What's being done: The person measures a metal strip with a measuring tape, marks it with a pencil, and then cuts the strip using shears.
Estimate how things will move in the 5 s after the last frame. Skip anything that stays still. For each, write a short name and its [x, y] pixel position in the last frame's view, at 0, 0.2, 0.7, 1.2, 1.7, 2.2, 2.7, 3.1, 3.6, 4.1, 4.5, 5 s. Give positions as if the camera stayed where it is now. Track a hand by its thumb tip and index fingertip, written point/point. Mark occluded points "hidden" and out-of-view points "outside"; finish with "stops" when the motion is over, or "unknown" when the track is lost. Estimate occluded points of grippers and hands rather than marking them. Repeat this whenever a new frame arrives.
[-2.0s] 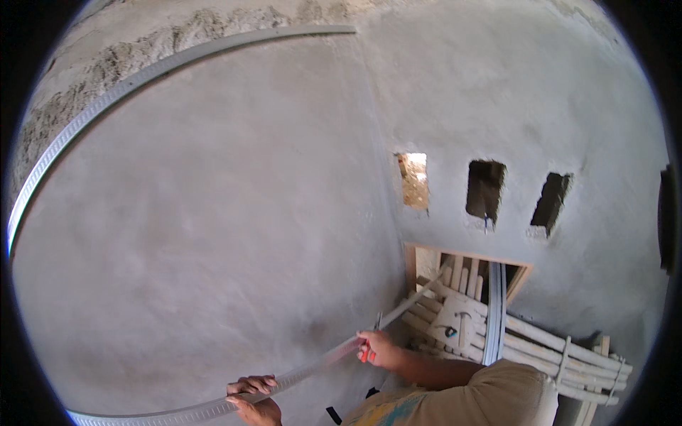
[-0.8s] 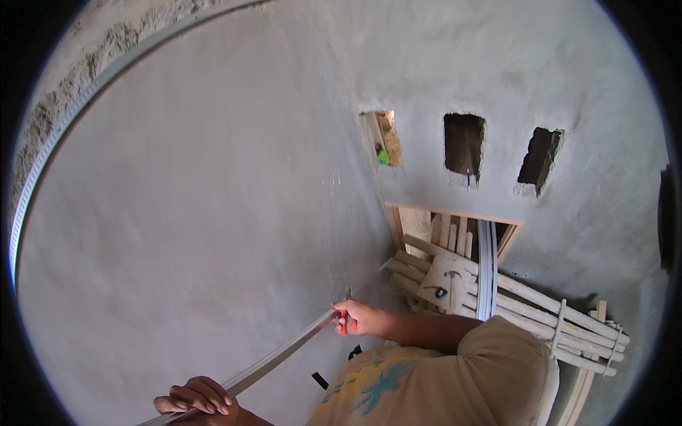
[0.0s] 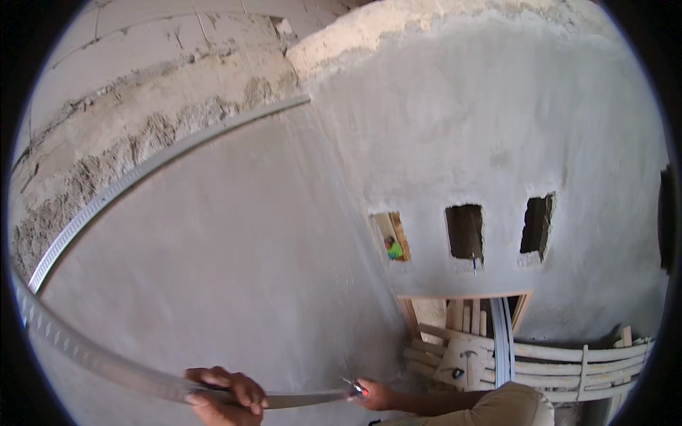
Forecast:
long silver metal strip: [181, 390] [161, 264] [331, 153] [355, 164] [353, 162] [356, 174] [368, 164] [389, 191] [446, 236] [484, 210] [483, 214] [478, 214]
red-handled shears: [357, 389] [352, 392] [370, 351] [376, 301] [372, 177] [426, 235] [375, 397] [400, 399] [451, 404] [480, 392] [482, 385] [484, 379]
left hand: [187, 398]/[219, 376] [249, 339]/[264, 330] [346, 390]/[338, 379] [358, 413]/[348, 411] [357, 419]/[349, 420] [348, 422]/[344, 425] [372, 302]/[377, 313] [406, 264]/[402, 283] [476, 255]/[458, 261] [520, 252]/[499, 257] [518, 254]/[499, 260] [514, 256]/[497, 261]
right hand: [352, 403]/[357, 390] [345, 404]/[347, 385] [353, 364]/[359, 360] [355, 310]/[356, 309] [355, 171]/[352, 180] [399, 244]/[405, 247] [357, 415]/[357, 390] [382, 419]/[390, 402] [438, 408]/[434, 396] [468, 395]/[464, 392] [471, 388]/[467, 385] [474, 380]/[471, 383]

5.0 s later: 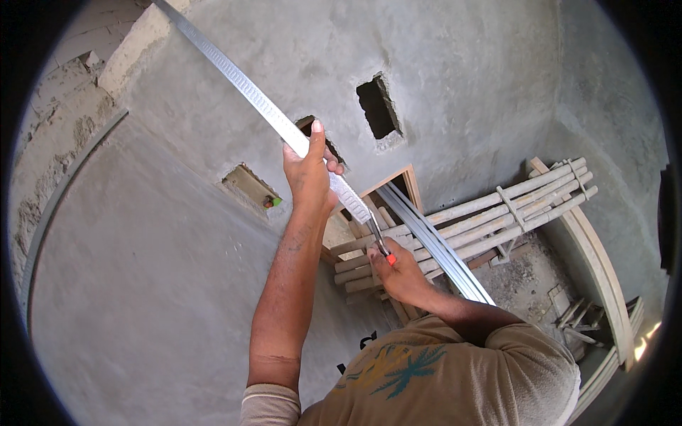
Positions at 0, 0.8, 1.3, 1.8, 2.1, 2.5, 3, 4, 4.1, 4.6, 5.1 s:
long silver metal strip: [266, 109] [272, 124] [271, 146] [269, 150] [269, 153] [268, 157] [276, 151] [281, 136] [280, 136] [280, 134] [281, 144]
red-handled shears: [383, 245] [383, 247] [380, 259] [375, 261] [371, 263] [369, 268] [382, 270] [398, 269] [399, 270] [401, 272] [396, 277]
left hand: [320, 122]/[313, 137] [342, 162]/[337, 173] [330, 189]/[328, 191] [325, 198]/[323, 198] [329, 203]/[326, 202] [335, 210]/[331, 211] [337, 203]/[336, 209] [351, 194]/[353, 202] [352, 193]/[355, 202] [353, 192]/[355, 203] [347, 195]/[351, 206]
right hand: [373, 251]/[374, 256] [375, 258]/[377, 261] [375, 270]/[378, 269] [371, 271]/[375, 268] [370, 272]/[373, 267] [372, 276]/[374, 271] [376, 281]/[380, 287] [389, 276]/[392, 281] [390, 276]/[391, 282] [392, 278]/[395, 284] [386, 285]/[388, 291]

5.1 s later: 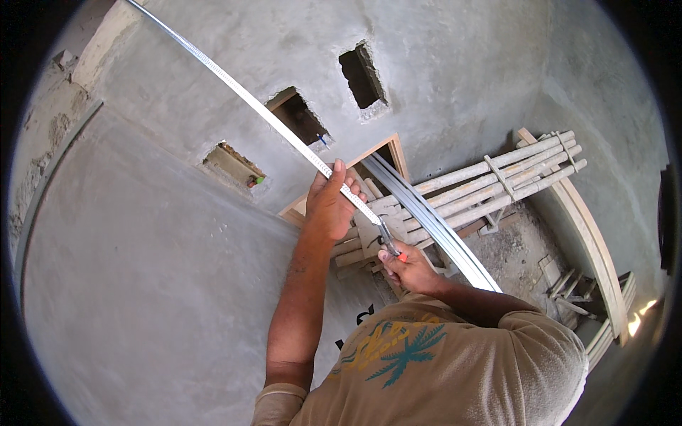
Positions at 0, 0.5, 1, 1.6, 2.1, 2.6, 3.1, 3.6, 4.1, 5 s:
long silver metal strip: [262, 111] [264, 114] [265, 116] [264, 121] [265, 137] [270, 150] [270, 151] [270, 150] [265, 153] [260, 152]
red-handled shears: [392, 246] [392, 248] [391, 247] [389, 247] [390, 252] [387, 250] [386, 248] [382, 247] [379, 249] [371, 251]
left hand: [335, 161]/[340, 172] [335, 161]/[341, 172] [334, 162]/[339, 173] [332, 166]/[336, 176] [318, 172]/[328, 184] [307, 173]/[325, 192] [306, 174]/[324, 192] [304, 176]/[324, 193] [302, 179]/[322, 198] [309, 190]/[322, 208]

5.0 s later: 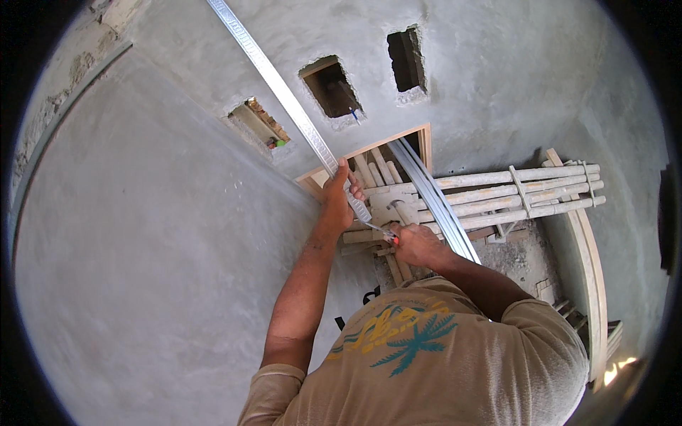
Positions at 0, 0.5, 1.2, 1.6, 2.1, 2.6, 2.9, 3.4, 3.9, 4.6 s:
long silver metal strip: [296, 112] [301, 78] [320, 63] [321, 65] [309, 82] [306, 94] [305, 95] [308, 97] [302, 89] [305, 75]
red-handled shears: [388, 234] [417, 242] [424, 229] [424, 231] [422, 244] stops
left hand: [339, 160]/[349, 181] [358, 143]/[373, 167] [373, 124]/[394, 150] [371, 124]/[393, 151] [364, 137]/[376, 160] [365, 146]/[370, 169] [364, 148]/[369, 172] [363, 147]/[370, 170] [368, 147]/[368, 169] [383, 144]/[379, 166]
right hand: [391, 241]/[396, 237] [408, 249]/[414, 261] [413, 234]/[413, 243] [412, 234]/[415, 245] [415, 254]/[412, 254] [407, 250]/[410, 250] [407, 252]/[410, 252] [409, 250]/[412, 250] [413, 259]/[413, 255] [408, 253]/[407, 250]

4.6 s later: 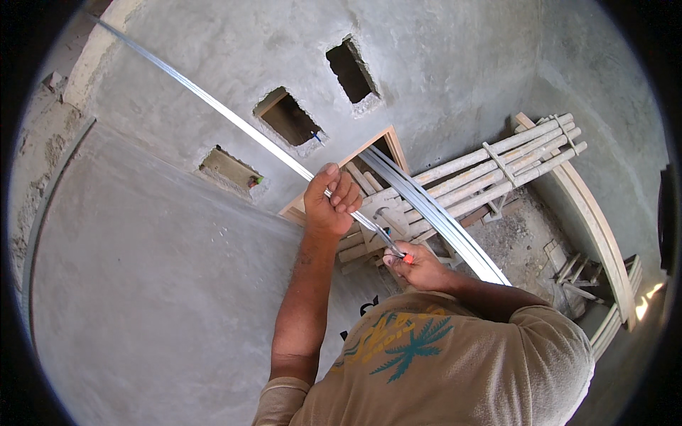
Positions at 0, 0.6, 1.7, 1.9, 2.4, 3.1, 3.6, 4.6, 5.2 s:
long silver metal strip: [241, 124] [240, 125] [249, 147] [247, 149] [248, 152] [253, 153] [244, 152] [273, 137] [274, 112]
red-handled shears: [395, 249] [392, 252] [402, 257] [395, 249] [390, 247] [390, 245] [411, 239] [414, 247] [431, 227]
left hand: [329, 166]/[330, 187] [328, 168]/[328, 191] [314, 179]/[325, 198] [312, 184]/[324, 201] [313, 187]/[324, 204] [318, 189]/[326, 206] [304, 190]/[318, 204] [335, 162]/[341, 168] [336, 127]/[346, 148]
right hand: [386, 261]/[387, 257] [382, 261]/[387, 265] [397, 269]/[393, 263] [390, 262]/[393, 257] [383, 260]/[392, 255] [384, 256]/[393, 252] [409, 250]/[411, 244] [399, 251]/[404, 250] [381, 201]/[383, 194]

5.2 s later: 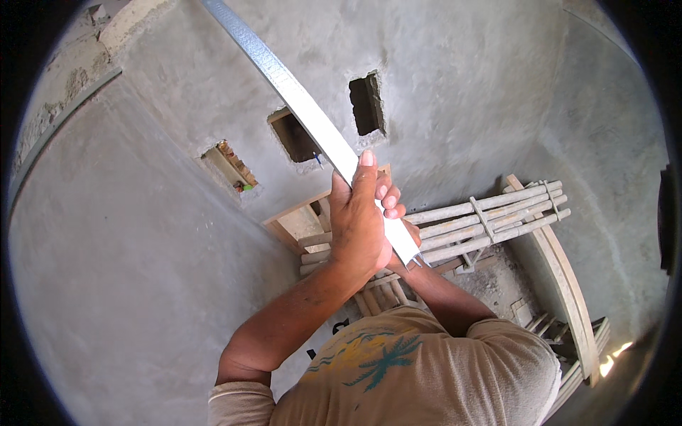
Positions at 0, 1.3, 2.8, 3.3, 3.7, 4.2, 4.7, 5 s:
long silver metal strip: [318, 124] [280, 154] [201, 86] [271, 54] [440, 71] [527, 142] [531, 157] [529, 165]
red-handled shears: [417, 259] [410, 242] [218, 78] [288, 34] [474, 31] [565, 119] [562, 146] [561, 160]
left hand: [368, 152]/[369, 172] [291, 182]/[330, 190] [317, 339]/[308, 335] [320, 339]/[312, 336] [318, 341]/[312, 336] [317, 321]/[303, 319] [318, 312]/[307, 310] [308, 311]/[301, 305]
right hand: [376, 228]/[379, 222] [385, 263]/[380, 247] [193, 79]/[201, 95] [259, 41]/[268, 45] [446, 20]/[447, 28] [551, 103]/[552, 116] [548, 132]/[548, 143] [547, 146]/[548, 157]

